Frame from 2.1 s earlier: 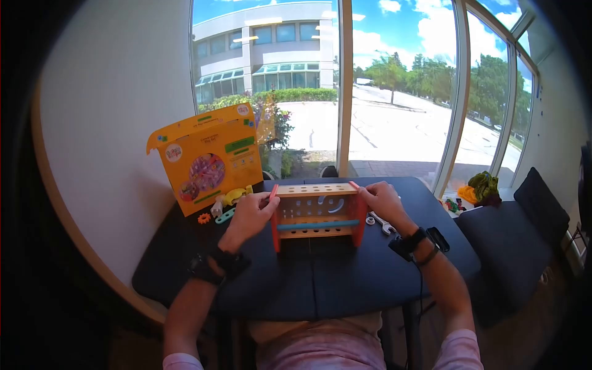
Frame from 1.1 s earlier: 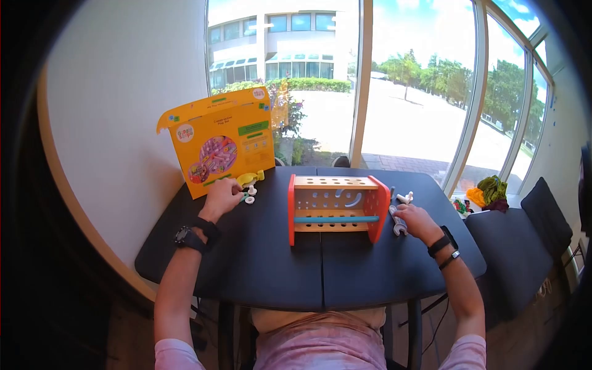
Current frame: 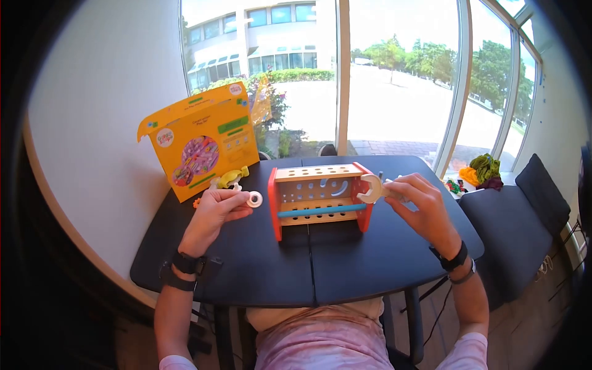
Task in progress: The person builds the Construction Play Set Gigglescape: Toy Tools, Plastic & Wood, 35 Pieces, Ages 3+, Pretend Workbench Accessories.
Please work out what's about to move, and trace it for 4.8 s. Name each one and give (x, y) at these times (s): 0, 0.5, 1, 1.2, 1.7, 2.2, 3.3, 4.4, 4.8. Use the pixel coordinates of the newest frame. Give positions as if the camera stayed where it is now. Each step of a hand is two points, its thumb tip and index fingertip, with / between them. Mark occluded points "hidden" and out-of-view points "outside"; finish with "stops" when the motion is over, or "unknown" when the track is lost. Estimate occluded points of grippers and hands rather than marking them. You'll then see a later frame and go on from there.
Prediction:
wooden toy toolbox with red ends: (320, 199) (320, 199) (320, 199) (320, 199) (320, 199) (320, 199) (330, 196) stops
cream toy wrench: (388, 193) (323, 222) (323, 222) (323, 223) (305, 252) (299, 240) (295, 215) stops
white toy nut: (254, 199) (298, 223) (300, 224) (300, 220) (294, 230) (292, 224) hidden hidden hidden
white toy bolt: (237, 187) (237, 187) (237, 187) (237, 187) (237, 187) (237, 187) (237, 187) (272, 197) (278, 200)
left hand: (246, 195)/(251, 197) (286, 215)/(295, 217) (286, 217)/(296, 218) (284, 216)/(298, 216) (284, 219)/(290, 224) (267, 216)/(269, 213) (265, 214)/(272, 200) (274, 199)/(271, 198) (280, 205)/(278, 198)
right hand: (389, 203)/(388, 188) (337, 231)/(330, 216) (337, 230)/(328, 215) (333, 233)/(327, 219) (310, 251)/(301, 253) (300, 231)/(295, 237) (295, 212)/(290, 213) stops

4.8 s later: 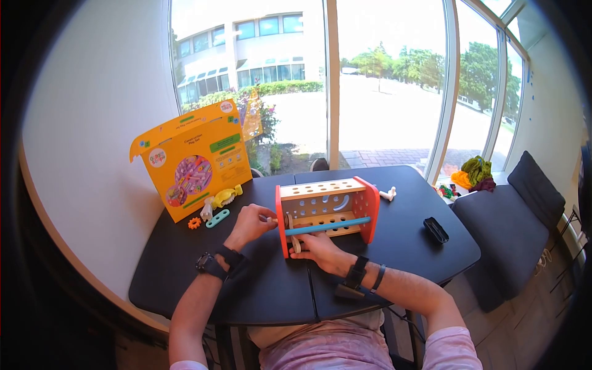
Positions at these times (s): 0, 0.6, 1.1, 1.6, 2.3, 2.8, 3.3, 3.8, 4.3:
right hand: (292, 231)/(288, 232) (293, 230)/(287, 234) (293, 231)/(288, 233) (293, 231)/(288, 232) (292, 231)/(288, 231) (292, 230)/(287, 230) (292, 229)/(288, 229) (291, 236)/(286, 237) (293, 238)/(293, 246)

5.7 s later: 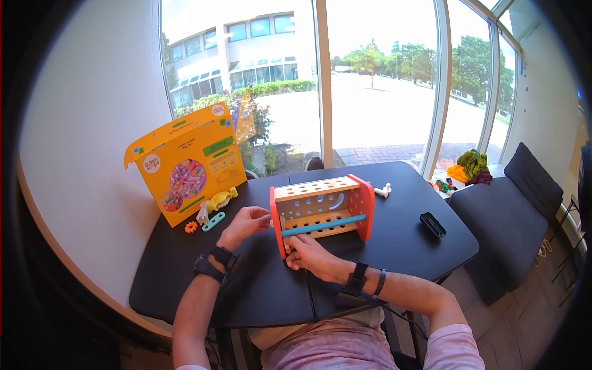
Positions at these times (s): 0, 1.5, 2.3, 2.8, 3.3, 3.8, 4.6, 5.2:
wooden toy toolbox with red ends: (322, 212) (322, 212) (322, 212) (322, 212) (321, 213) (309, 217) stops
cream toy wrench: (286, 237) (286, 237) (286, 237) (302, 262) (318, 267) (317, 256) (282, 232) (293, 242)
left hand: (271, 220)/(272, 217) (272, 221)/(275, 220) (272, 224)/(272, 222) (269, 222)/(268, 216) (282, 226)/(279, 195) (267, 231)/(259, 203) (284, 247)/(282, 244) (290, 259)/(292, 252)
right hand: (286, 240)/(285, 247) (286, 240)/(283, 246) (286, 242)/(282, 246) (310, 266)/(299, 267) (349, 269)/(328, 272) (346, 262)/(326, 267) (376, 199)/(370, 195) (370, 209)/(367, 202)

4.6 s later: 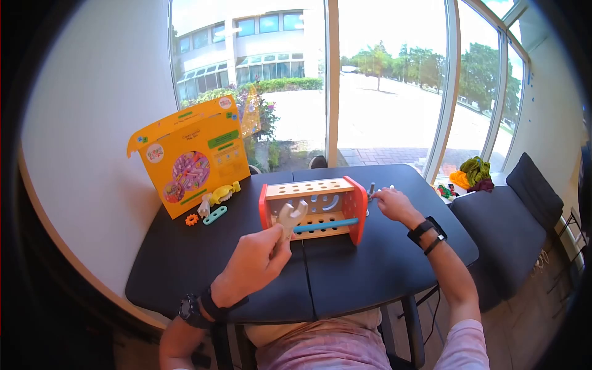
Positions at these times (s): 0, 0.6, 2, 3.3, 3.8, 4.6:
cream toy wrench: (286, 228) (296, 239) (308, 252) (315, 249) (316, 233) (312, 218)
gray toy nut: (370, 199) (372, 207) (327, 225) (317, 223) (315, 209) (311, 200)
gray toy bolt: (372, 189) (372, 189) (372, 189) hidden (357, 167) (316, 170)
left hand: (287, 243)/(285, 241) (293, 256)/(295, 249) (304, 260)/(315, 270) (317, 259)/(326, 252) (319, 243)/(327, 235) (315, 223)/(322, 221)
right hand: (379, 200)/(374, 196) (373, 210)/(370, 203) (339, 227)/(327, 213) (369, 194)/(369, 196) (353, 172)/(353, 168) (314, 168)/(318, 163)

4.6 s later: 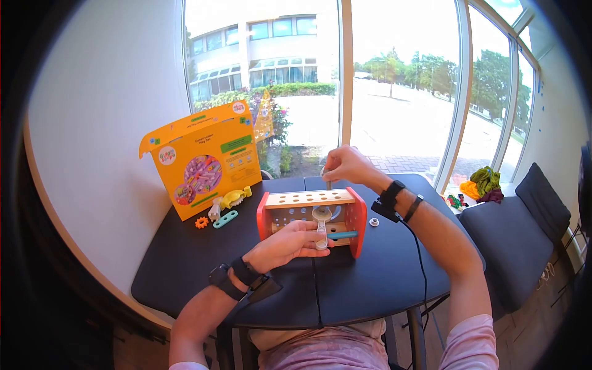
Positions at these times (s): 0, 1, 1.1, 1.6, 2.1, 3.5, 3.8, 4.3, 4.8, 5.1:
gray toy bolt: (327, 179) (321, 188) stops
left hand: (325, 232)/(332, 230) (325, 219)/(330, 222) stops
right hand: (325, 177)/(330, 172) (320, 186)/(323, 179) (320, 188)/(323, 181) (319, 194)/(325, 187) (319, 191)/(326, 187) (313, 190)/(331, 190) stops

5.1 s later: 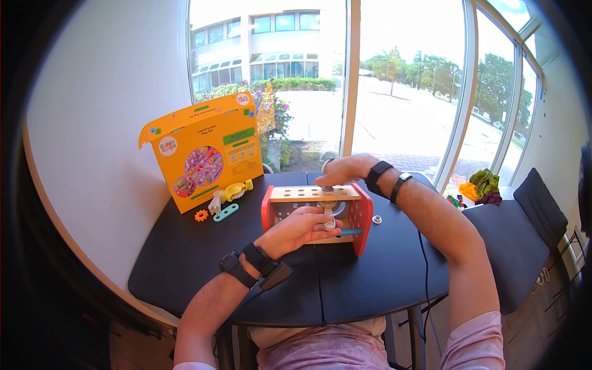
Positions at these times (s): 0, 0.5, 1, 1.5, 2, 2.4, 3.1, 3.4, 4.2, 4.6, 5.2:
cream toy wrench: (329, 216) (329, 216) (329, 216) (329, 216) (329, 216) (329, 216) (332, 217) (342, 208) (401, 199) (400, 215) (399, 217)
right hand: (317, 183)/(338, 186) (317, 181)/(336, 186) (317, 182)/(333, 184) (316, 185)/(335, 185) (321, 184)/(336, 188) (320, 185)/(336, 189) (340, 183)/(342, 185) (351, 219)/(336, 203) (400, 200)/(402, 199) (398, 216)/(401, 213) (397, 219)/(400, 215)

